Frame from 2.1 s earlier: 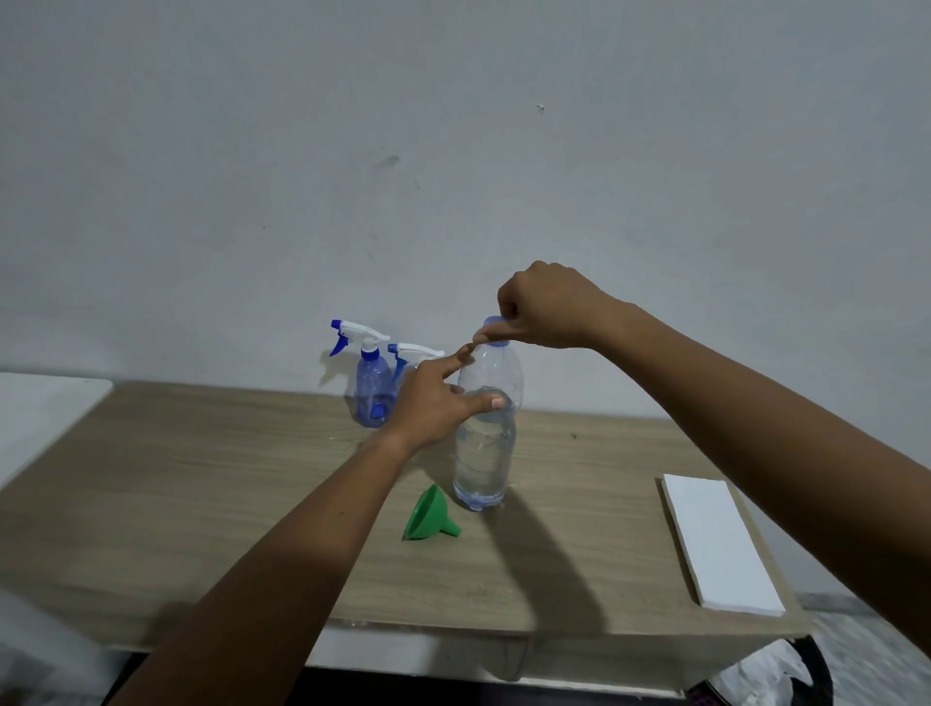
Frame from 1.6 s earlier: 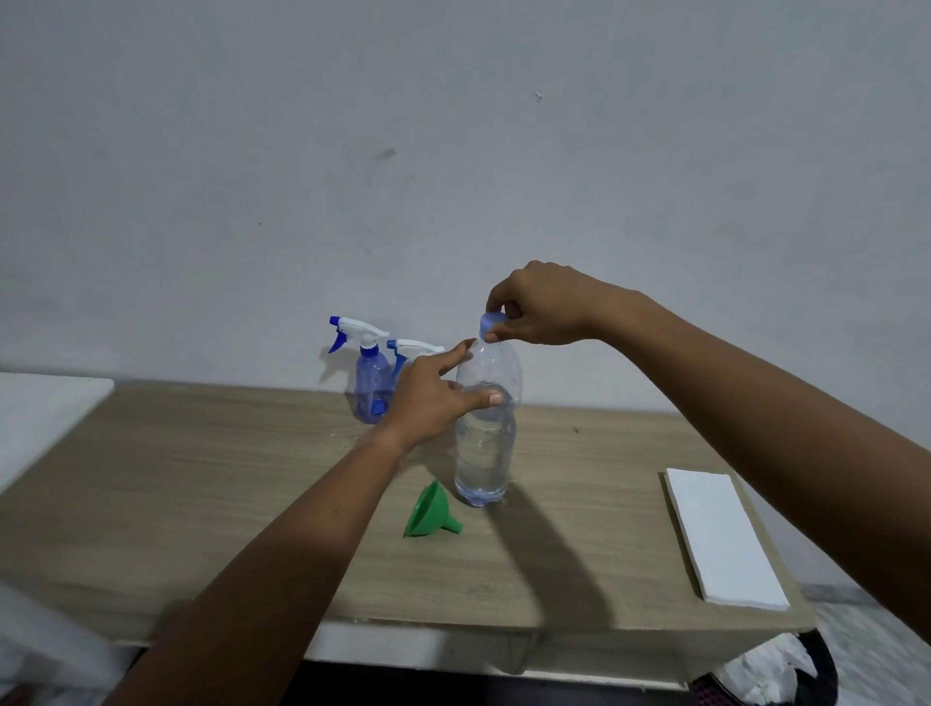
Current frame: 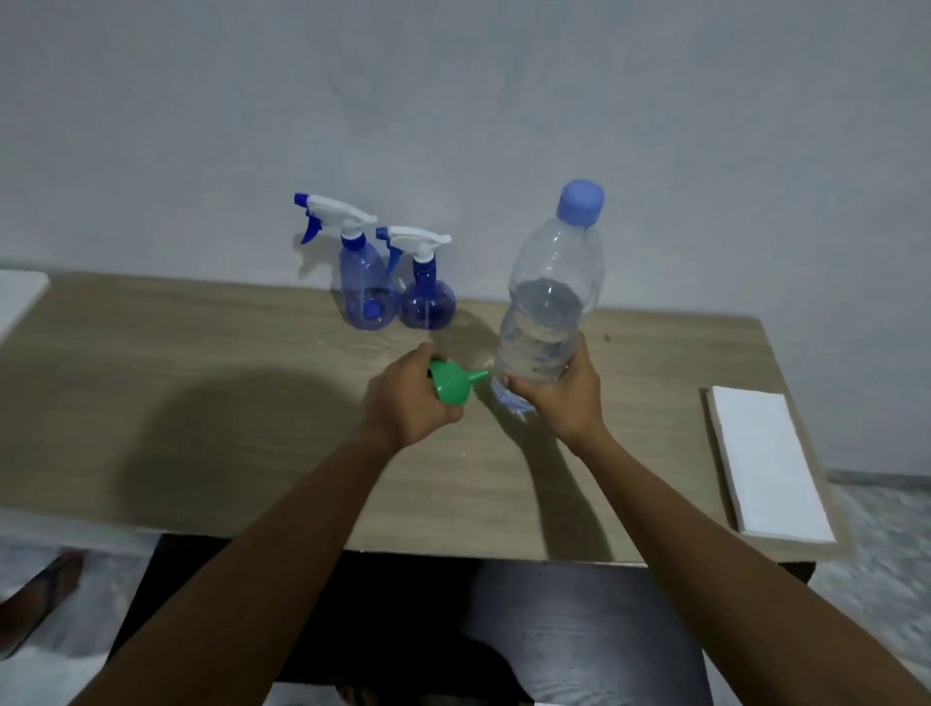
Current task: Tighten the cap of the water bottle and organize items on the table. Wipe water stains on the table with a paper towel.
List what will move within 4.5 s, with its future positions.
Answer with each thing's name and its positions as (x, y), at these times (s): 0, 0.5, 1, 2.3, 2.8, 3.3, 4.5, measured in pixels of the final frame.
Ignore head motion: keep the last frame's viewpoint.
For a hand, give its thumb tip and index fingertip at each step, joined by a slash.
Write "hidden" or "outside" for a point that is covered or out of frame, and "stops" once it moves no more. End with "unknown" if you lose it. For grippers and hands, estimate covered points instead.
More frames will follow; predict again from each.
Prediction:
clear water bottle with blue cap: (550, 303) (589, 268) (567, 233) stops
green plastic funnel: (452, 383) (494, 325) (490, 313) stops
left hand: (470, 415)/(449, 366) (513, 340)/(478, 322) (509, 320)/(481, 317) unknown
right hand: (502, 376)/(544, 332) (539, 340)/(580, 301) (524, 302)/(566, 267) unknown

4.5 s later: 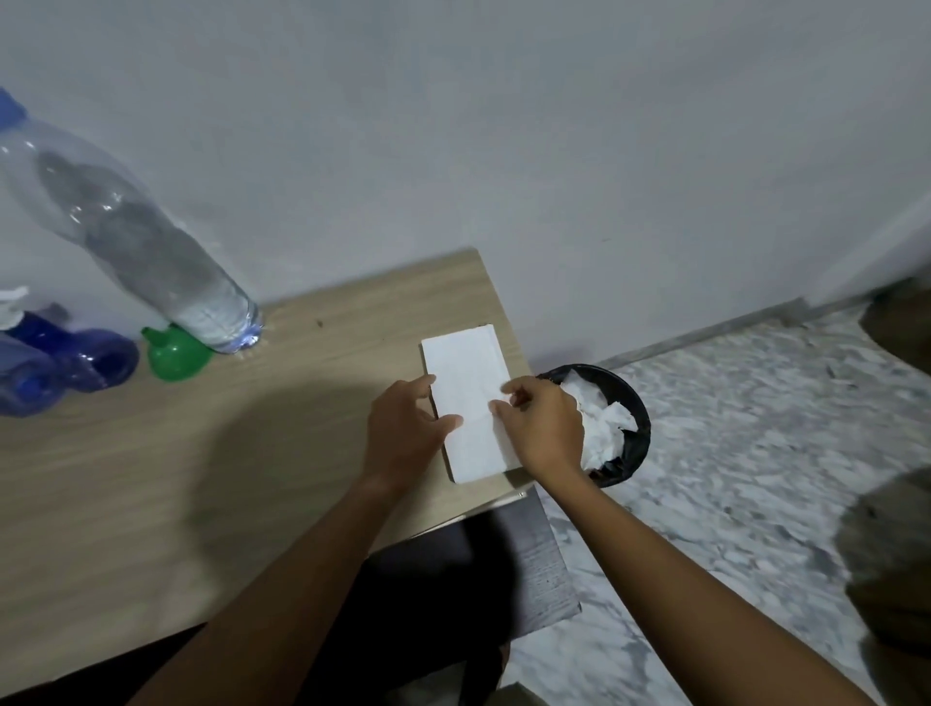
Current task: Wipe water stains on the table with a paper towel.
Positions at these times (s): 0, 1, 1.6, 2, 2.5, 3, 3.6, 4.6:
white paper towel sheet: (471, 400) (471, 402) (484, 381) (517, 374) (481, 283) (61, 387) outside outside
left hand: (459, 420)/(435, 380) (456, 417)/(438, 392) (438, 414)/(434, 389) (484, 438)/(473, 396) (432, 426)/(432, 392) (83, 533)/(67, 499) outside outside
right hand: (495, 401)/(502, 392) (510, 403)/(510, 405) (512, 365)/(502, 334) (522, 338)/(514, 326) (506, 235)/(504, 244) (68, 435)/(73, 419) outside outside

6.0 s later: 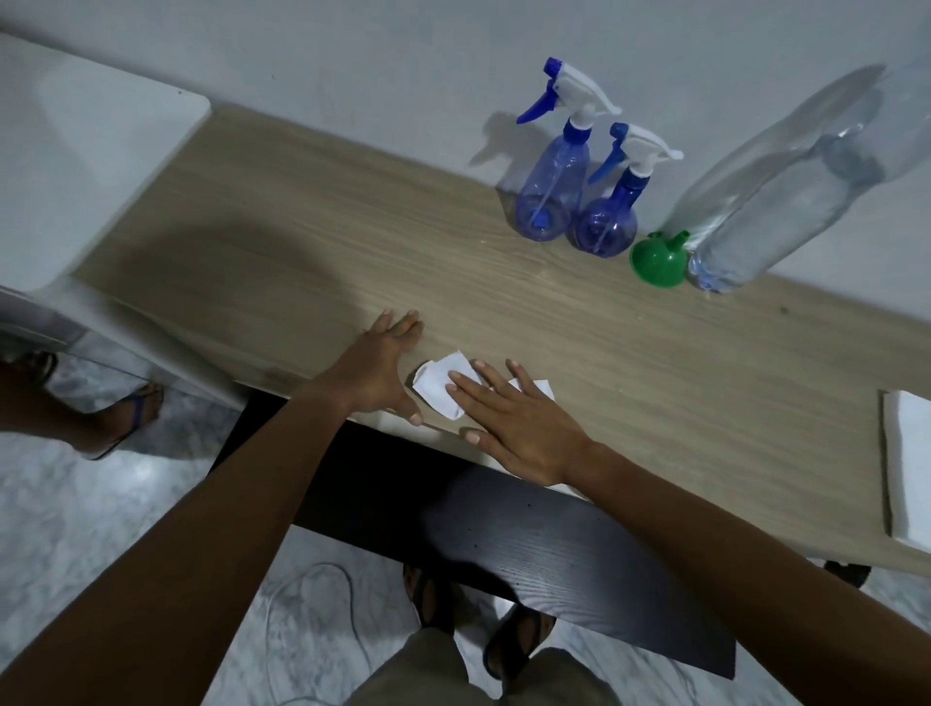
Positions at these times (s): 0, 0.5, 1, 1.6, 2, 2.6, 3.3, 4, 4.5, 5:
white paper towel sheet: (465, 387) (564, 362) (651, 290) (603, 360) (595, 377) (686, 330) (691, 329) (509, 250) (495, 351) (585, 460)
left hand: (420, 426)/(418, 319) (483, 431)/(478, 331) (557, 445)/(568, 342) (564, 450)/(558, 331) (564, 450)/(538, 340) (614, 452)/(610, 355) (608, 435)/(596, 352) (474, 393)/(451, 315) (448, 419)/(424, 335) (506, 473)/(486, 405)
right hand: (470, 431)/(454, 384) (582, 374)/(577, 384) (643, 320)/(635, 317) (603, 397)/(601, 356) (605, 419)/(595, 374) (681, 355)/(686, 324) (661, 352)/(671, 314) (476, 278)/(486, 246) (485, 398)/(474, 364) (619, 482)/(598, 483)

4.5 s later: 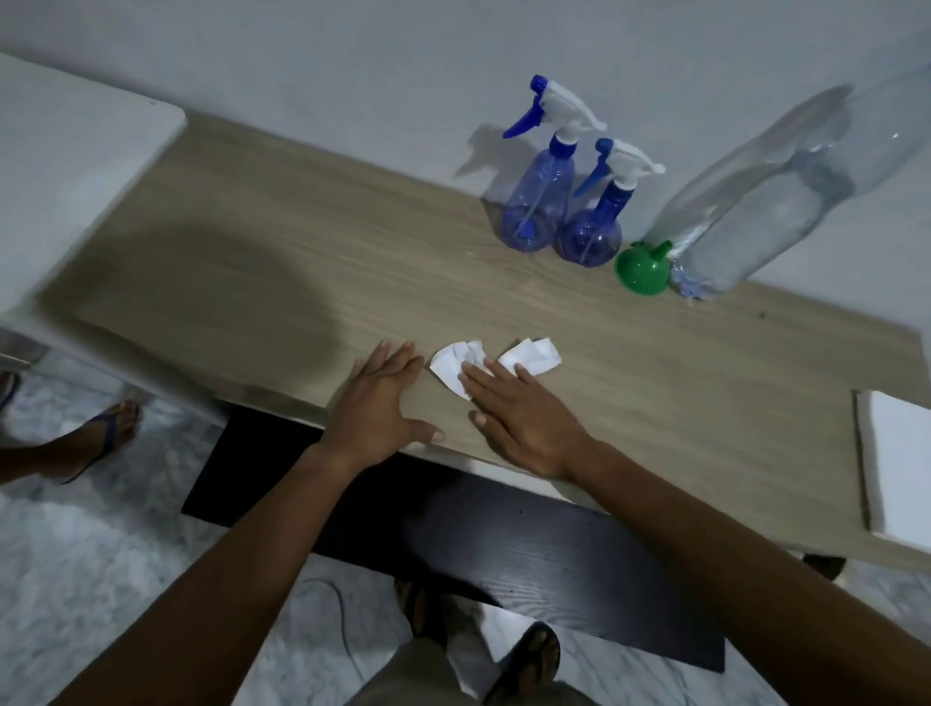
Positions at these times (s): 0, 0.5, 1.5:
white paper towel sheet: (487, 364) (580, 471) outside
left hand: (443, 435)/(415, 349) (502, 488)/(480, 419) outside
right hand: (479, 413)/(466, 377) (614, 491)/(593, 493) outside

